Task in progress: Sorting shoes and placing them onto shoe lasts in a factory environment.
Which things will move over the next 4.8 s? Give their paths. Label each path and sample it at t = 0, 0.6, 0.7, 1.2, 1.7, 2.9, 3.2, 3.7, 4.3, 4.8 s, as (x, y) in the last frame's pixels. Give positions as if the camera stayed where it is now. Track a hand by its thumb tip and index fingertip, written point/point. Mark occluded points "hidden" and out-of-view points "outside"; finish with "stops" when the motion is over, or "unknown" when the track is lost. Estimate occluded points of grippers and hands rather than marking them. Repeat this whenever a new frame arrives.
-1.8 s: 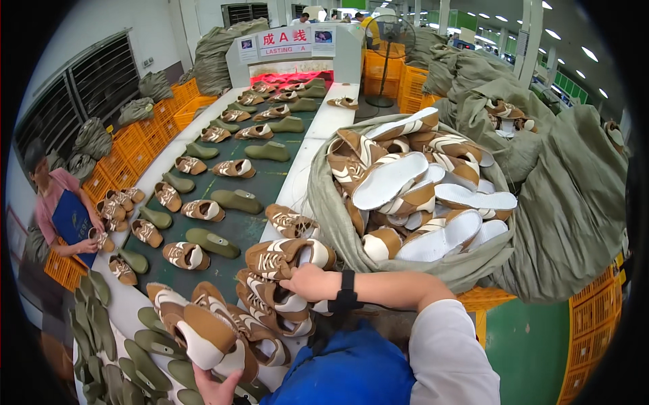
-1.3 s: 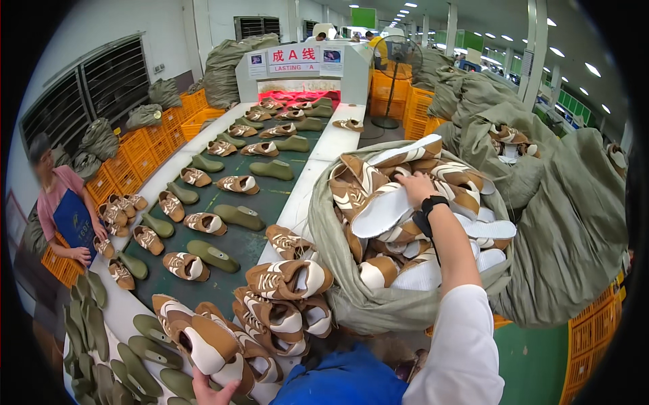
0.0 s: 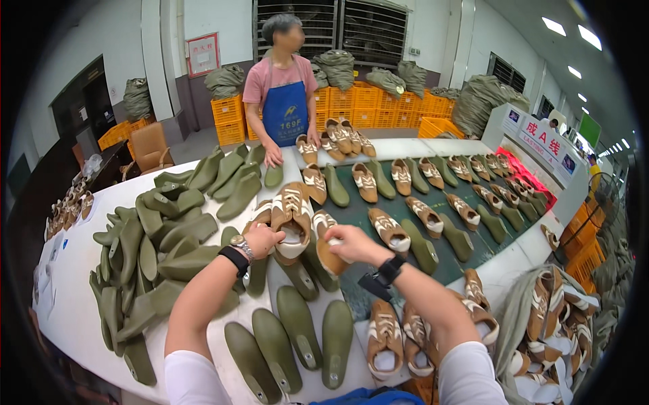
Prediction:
bunch of brown sneakers: (282, 221) (261, 204) stops
brown sneaker with white stripes: (472, 316) (472, 316) (472, 316) (472, 316) (472, 316) (472, 316) (464, 316) (429, 328) (405, 335) (361, 253)
brown sneaker with white stripes: (328, 241) (294, 214) stops
green shoe last: (337, 342) (337, 342) (337, 342) (337, 342) (334, 344) (382, 264) (386, 259) stops
left hand: (266, 246)/(277, 241) (242, 289)/(246, 270) (249, 326)/(251, 307) (304, 371)/(302, 348) (329, 361)/(322, 338) (376, 284)/(371, 269) (374, 332)/(375, 319) (392, 291)/(390, 275) (327, 322)/(323, 318) (314, 352)/(311, 345)
right hand: (331, 249)/(328, 240) (314, 271)/(306, 264) (341, 296)/(331, 288) (390, 399)/(384, 385) (401, 388)/(395, 375) (504, 360)/(512, 351) (474, 349)/(483, 335) (484, 344)/(469, 334) (451, 340)/(438, 325) (369, 260)/(364, 252)

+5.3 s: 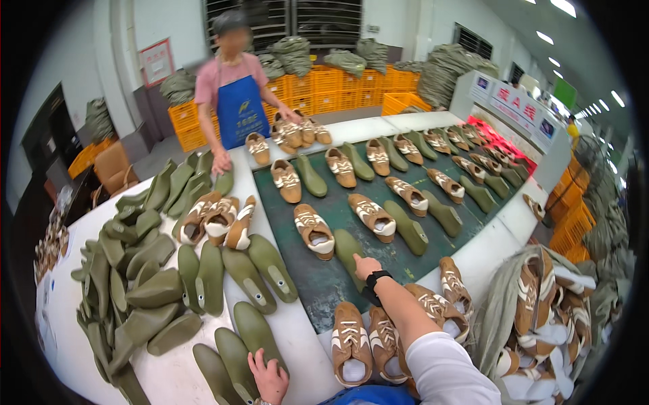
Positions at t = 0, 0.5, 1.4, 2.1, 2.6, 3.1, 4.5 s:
green shoe last: (352, 258) (392, 264) stops
brown sneaker with white stripes: (566, 273) (566, 273) (566, 273) (583, 257) (497, 313) (348, 331) (338, 325)
left hand: (279, 369)/(275, 361) (272, 352)/(269, 342) (266, 348)/(265, 343) (263, 353)/(261, 348) (387, 371)/(392, 341) (330, 352)/(336, 339) (320, 353)/(331, 335)
right hand: (356, 265)/(356, 258) (362, 326)/(348, 309) (562, 306)/(562, 296) (589, 272)/(590, 276) (523, 312)/(515, 308) (533, 305)/(544, 293) (513, 305)/(519, 293)

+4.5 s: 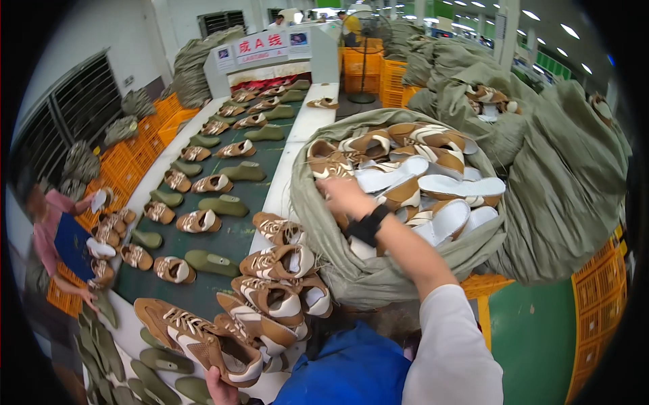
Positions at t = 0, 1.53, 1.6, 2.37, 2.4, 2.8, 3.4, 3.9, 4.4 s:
brown sneaker with white stripes: (198, 339) (210, 348) (203, 352) (200, 358) (201, 357) (188, 360) (233, 364) (230, 367) (229, 401)
brown sneaker with white stripes: (331, 172) (261, 335) (254, 328) (224, 331) stops
left hand: (208, 367)/(211, 349) (209, 374)/(217, 356) (205, 376)/(215, 357) (198, 385)/(208, 362) (199, 384)/(208, 362) (203, 383)/(209, 363) (246, 382)/(219, 372) (241, 388)/(217, 381) (225, 400)/(204, 399)
right hand: (324, 201)/(319, 187) (284, 351)/(262, 338) (278, 345)/(256, 325) (246, 354)/(225, 338) (244, 366)/(222, 348) (241, 392)/(215, 378) (254, 316)/(245, 307) (281, 286)/(280, 275) (279, 304)/(275, 292)

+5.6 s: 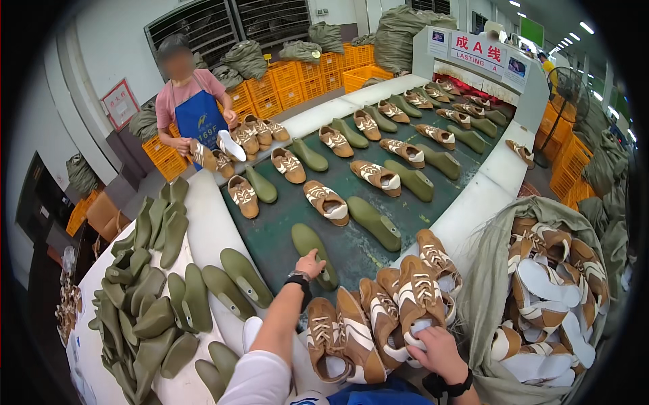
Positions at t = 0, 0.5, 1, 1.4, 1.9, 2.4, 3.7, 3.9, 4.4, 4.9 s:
brown sneaker with white stripes: (253, 332) (253, 332) (253, 332) (253, 332) (253, 332) (253, 332) (253, 332) (253, 332) (273, 362) (289, 354)
brown sneaker with white stripes: (359, 334) (359, 334) (359, 334) (359, 334) (359, 334) (359, 334) (359, 334) (359, 334) (359, 334) (350, 346)
brown sneaker with white stripes: (420, 302) (364, 289) (316, 343) (306, 292) (296, 240) (299, 216) stops
green shoe last: (314, 255) (331, 237) stops
green shoe last: (246, 276) (246, 276) (246, 276) (246, 276) (246, 276) (246, 276) (277, 278) (284, 283) (300, 287) (300, 287)
left hand: (325, 262)/(315, 249) (310, 336)/(302, 305) (258, 296)/(259, 302) (219, 359)/(218, 357) (240, 392)/(221, 380) (241, 399)/(225, 386) outside/(217, 396) (235, 403)/(215, 391) (287, 390)/(266, 369) (275, 376)/(281, 371)
right hand: (411, 349)/(417, 339) (378, 364)/(380, 358) (358, 403)/(351, 392) (350, 333)/(336, 323) (289, 251)/(290, 248) (275, 285)/(266, 280) (284, 301)/(284, 300) (295, 305)/(293, 304) (356, 369)/(351, 357) (376, 381)/(380, 364)

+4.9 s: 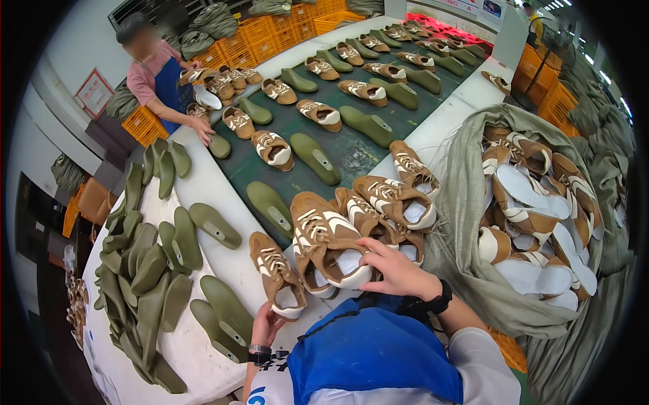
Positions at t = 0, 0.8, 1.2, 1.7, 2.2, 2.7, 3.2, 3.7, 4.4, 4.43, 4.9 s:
brown sneaker with white stripes: hidden (526, 215) (526, 215) (526, 215) (526, 215) (515, 216) (407, 238) (379, 215) (324, 210) (323, 212) (287, 250)
left hand: (268, 305)/(274, 301) (291, 293)/(280, 272) (293, 297)/(287, 276) (295, 298)/(291, 278) (294, 291)/(292, 272) (292, 289)/(287, 272) (324, 209)/(297, 147) (307, 203)/(305, 190) (315, 230)/(328, 213) (302, 226)/(325, 212) (258, 233)/(273, 227)
right hand: (364, 286)/(364, 263) (386, 268)/(383, 254) (479, 241)/(493, 229) (490, 248)/(509, 229) (551, 218)/(561, 212) (520, 245)/(531, 236) (474, 298)/(495, 263) (412, 276)/(424, 261) (354, 300)/(355, 279) (356, 304)/(356, 285) (326, 298)/(323, 275)

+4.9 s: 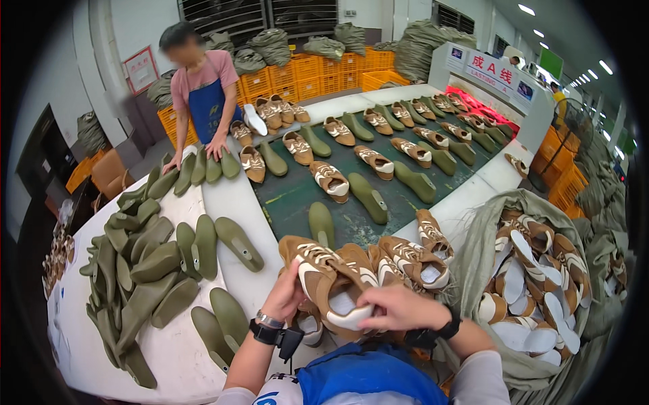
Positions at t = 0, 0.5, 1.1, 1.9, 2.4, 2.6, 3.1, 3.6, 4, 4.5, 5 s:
brown sneaker with white stripes: (355, 263) (355, 263) (355, 263) (355, 263) (344, 295) (337, 303) (342, 304) (347, 304) stops
green shoe last: (321, 226) (321, 226) (332, 231) (332, 225) (342, 218) stops
brown sneaker with white stripes: (324, 283) (303, 221) (289, 203) stops
left hand: (300, 262)/(312, 260) (250, 339)/(236, 327) (243, 342)/(233, 331) (261, 330)/(252, 309) (332, 344)/(326, 335) (330, 346)/(327, 335) (307, 340)/(294, 323) (260, 349)/(251, 336) (340, 350)/(343, 337) (463, 356)/(479, 343) (480, 323)/(497, 290)
right hand: (363, 328)/(362, 308) (302, 224)/(302, 213) (331, 244)/(334, 228) (350, 236)/(347, 224) (360, 334)/(354, 323) (361, 336)/(355, 325) (365, 337)/(363, 322) (451, 298)/(462, 283) (473, 313)/(493, 300) (568, 356)/(575, 355) (543, 341)/(553, 332)

